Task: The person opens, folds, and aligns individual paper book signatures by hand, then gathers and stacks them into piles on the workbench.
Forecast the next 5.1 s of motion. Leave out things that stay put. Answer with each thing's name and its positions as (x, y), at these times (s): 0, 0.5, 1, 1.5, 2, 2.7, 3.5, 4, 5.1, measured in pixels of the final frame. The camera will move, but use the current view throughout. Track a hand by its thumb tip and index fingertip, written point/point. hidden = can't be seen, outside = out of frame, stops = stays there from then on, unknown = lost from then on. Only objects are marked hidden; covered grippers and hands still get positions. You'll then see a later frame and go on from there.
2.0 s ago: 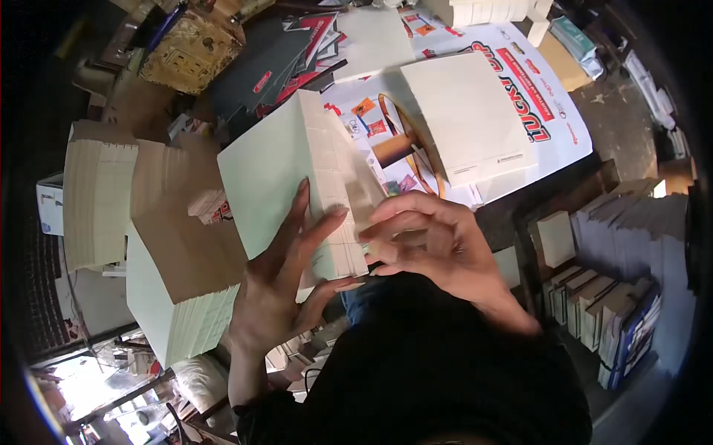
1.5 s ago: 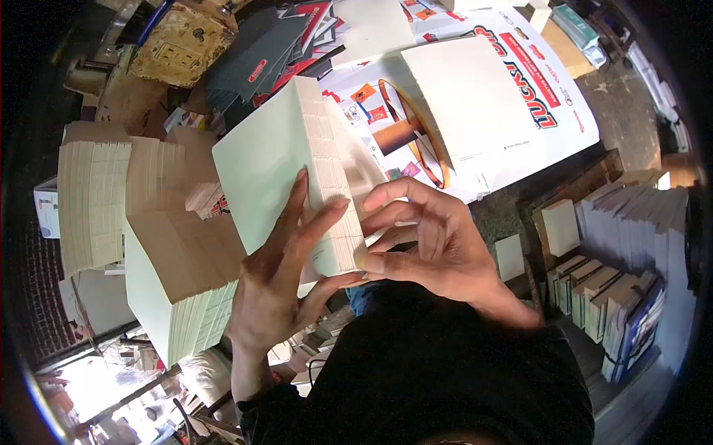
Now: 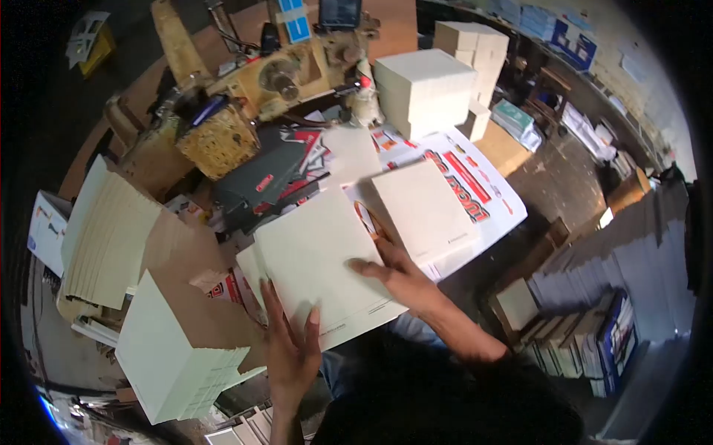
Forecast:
cream sewn book block: (329, 267) (443, 152) (437, 209) (437, 209) (437, 209) (437, 209) (437, 209) (437, 209) hidden
cream sewn book block: hidden (313, 280) (322, 267) (317, 253) (312, 257) (308, 260) (305, 263) (386, 212) (433, 210)
cream sewn book block: hidden hidden hidden hidden hidden hidden hidden (306, 279) (348, 274)
left hand: (315, 313)/(261, 279) (395, 337)/(390, 319) (374, 311)/(368, 281) (360, 316)/(354, 280) (359, 318)/(356, 281) (353, 319)/(350, 284) (366, 338)/(346, 309) (375, 331)/(337, 281) (344, 347)/(342, 319)
right hand: (356, 266)/(356, 244) (449, 203)/(459, 157) (400, 280)/(393, 270) (372, 304)/(362, 294) (371, 306)/(360, 286) (369, 308)/(358, 269) (356, 302)/(356, 247) (408, 245)/(404, 246) (391, 364)/(366, 274)

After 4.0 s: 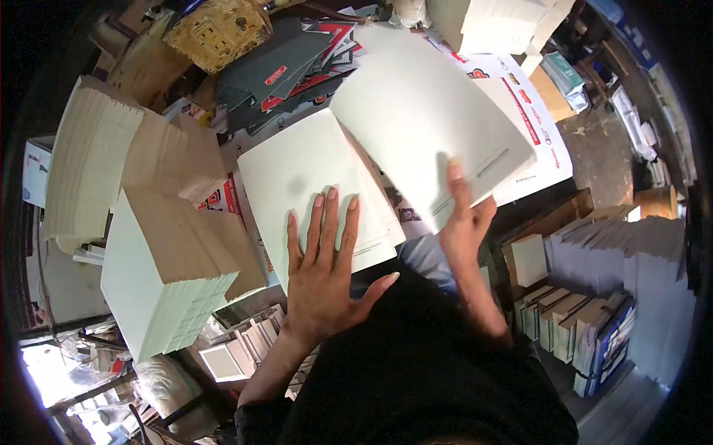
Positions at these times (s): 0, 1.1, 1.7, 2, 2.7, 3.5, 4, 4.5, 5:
cream sewn book block: (429, 122) (496, 136) hidden hidden hidden hidden hidden hidden hidden
cream sewn book block: (312, 195) (368, 193) (513, 87) (485, 129) (502, 111) stops
cream sewn book block: hidden hidden (321, 198) (321, 198) (321, 198) (321, 183) (315, 167) (318, 169) (350, 199)
left hand: (391, 272)/(352, 202) (349, 284)/(353, 251) (422, 33)/outside (71, 202)/(72, 159) (330, 271)/(315, 234) (397, 247)/(393, 198) (374, 255)/(376, 198) (361, 252)/(372, 200) (359, 303)/(367, 269)
right hand: (451, 171)/(443, 171) (403, 319)/(395, 200) (522, 146)/(564, 108) (510, 130)/(530, 108) (614, 148)/(612, 106) (451, 172)/(440, 150) (398, 237)/(389, 189) (395, 240)/(390, 187) (407, 193)/(391, 178)

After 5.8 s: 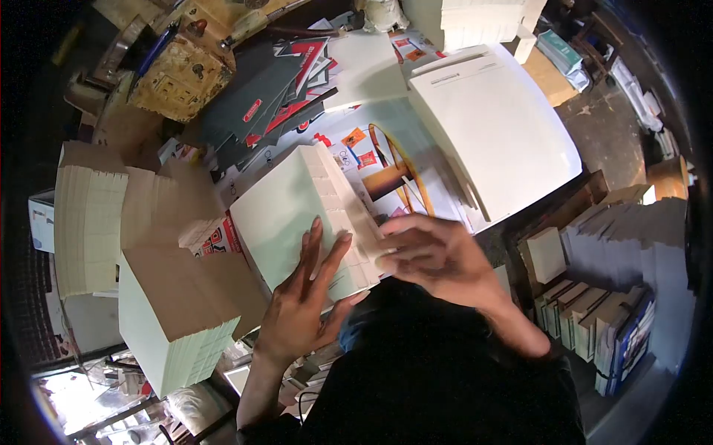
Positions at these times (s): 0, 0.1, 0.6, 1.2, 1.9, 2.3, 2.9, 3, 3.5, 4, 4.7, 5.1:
small bundle of cream book blocks: (295, 222) (293, 220) (289, 224) (272, 229) (294, 234) (277, 254) (316, 259) (302, 255) (283, 264) (274, 273) (338, 298) (529, 100)
left hand: (356, 297)/(346, 236) (355, 298)/(345, 236) (347, 297)/(343, 241) (308, 298)/(288, 252) (335, 295)/(326, 261) (218, 327)/(202, 309) (330, 277)/(295, 238) (296, 280)/(266, 250) (262, 296)/(206, 261) (239, 277)/(212, 272) (474, 334)/(525, 287) outside
right hand: (391, 275)/(383, 236) (375, 287)/(363, 250) (373, 289)/(358, 239) (346, 233)/(359, 187) (380, 235)/(379, 227) (346, 246)/(342, 177) (385, 234)/(370, 193) (371, 228)/(374, 168) (326, 283)/(324, 226) (317, 312)/(320, 290) (459, 337)/(497, 245) (583, 165)/(568, 152)

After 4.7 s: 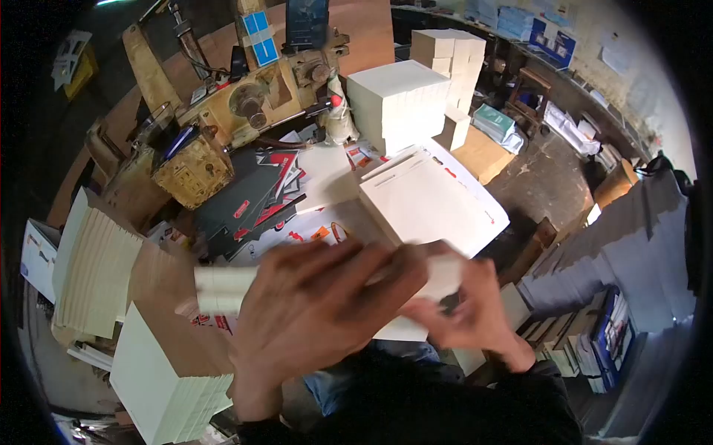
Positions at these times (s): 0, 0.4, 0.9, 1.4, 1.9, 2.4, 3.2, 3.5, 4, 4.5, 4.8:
small bundle of cream book blocks: (329, 291) (436, 184) (421, 208) (465, 273) (434, 247) (414, 239) hidden hidden hidden hidden hidden
thick stack of cream book blocks: (423, 209) (423, 209) (420, 213) (458, 270) (426, 203) (407, 206) (412, 218) (406, 216) (312, 250) (111, 345) (121, 356)
left hand: (398, 295)/(408, 260) (376, 96)/(359, 91) (391, 149)/(391, 152) (438, 232)/(425, 229) (386, 244)/(357, 173) (380, 245)/(352, 186) (371, 271)/(349, 255) (373, 265)/(358, 204) (194, 309)/(211, 284) (60, 358)/(60, 359) (108, 413)/(89, 401)
right hand: (400, 316)/(405, 261) (478, 213)/(472, 209) (511, 260)/(500, 256) (523, 282)/(502, 276) (481, 248)/(478, 203) (501, 191)/(463, 168) (471, 230)/(469, 202) (447, 225)/(447, 210) (391, 233)/(361, 198) (68, 369)/(119, 354) (103, 315)/(156, 292)

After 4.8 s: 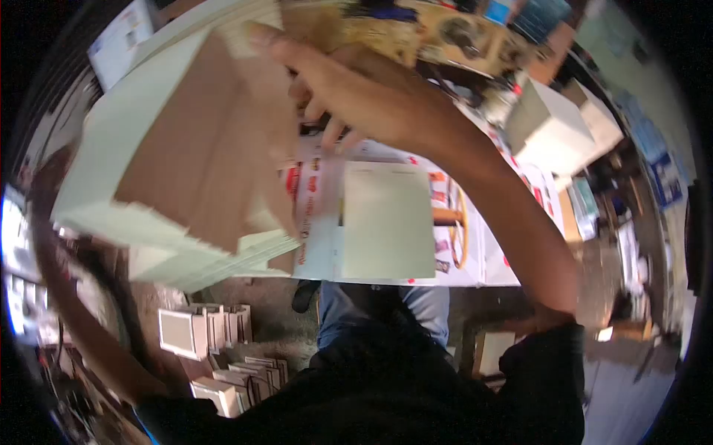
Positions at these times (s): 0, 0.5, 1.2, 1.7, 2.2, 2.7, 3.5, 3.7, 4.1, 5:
thick stack of cream book blocks: (173, 156) (190, 149) stops
short stack of cream book blocks: (388, 220) (386, 224) (415, 269) (429, 273) (393, 231) (394, 232) (394, 232) (394, 232) (394, 232) hidden
stack of cream sewn book blocks: (554, 122) (554, 122) (554, 122) (554, 122) (554, 122) (554, 122) (558, 127) (558, 132) (514, 226) (386, 221)
left hand: (109, 208)/(91, 186) (330, 241)/(330, 219) (403, 313)/(391, 300) (405, 306)/(418, 250) (468, 208)/(501, 138) (345, 212)/(345, 204) (347, 210)/(350, 206) (343, 211)/(346, 206) (438, 248)/(399, 164) (353, 221)/(360, 209)
right hand: (260, 64)/(307, 106) (455, 215)/(447, 201) (448, 287)/(469, 248) (481, 286)/(489, 226) (430, 261)/(426, 254) (546, 130)/(573, 122) (560, 148)/(573, 127) (567, 156)/(580, 131) (600, 192)/(595, 165) (463, 210)/(449, 197)

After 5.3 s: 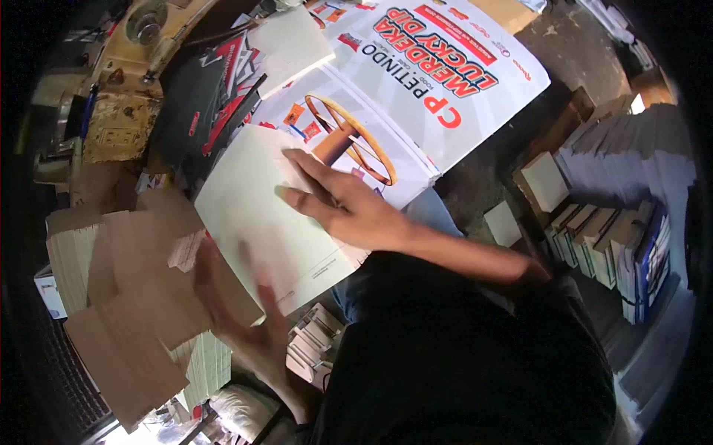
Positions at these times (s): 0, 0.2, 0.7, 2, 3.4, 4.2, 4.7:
stack of cream sewn book blocks: (278, 217) (289, 208) (294, 195) (237, 232) (263, 214) (276, 199) (276, 203)
cream sewn book block: (273, 219) (257, 205) (262, 192) (244, 196) (422, 57) (433, 73) (433, 73)
left hand: (266, 271)/(216, 240) (347, 273)/(325, 221) (342, 262)/(333, 216) (272, 270)/(249, 241) (344, 262)/(317, 205) (342, 268)/(326, 211) (332, 277)/(320, 214)
right hand: (290, 196)/(292, 161) (343, 186)/(333, 166) (369, 254)/(363, 243) (315, 253)/(289, 196) (471, 81)/(455, 84) (361, 251)/(360, 243) (345, 263)/(334, 219)

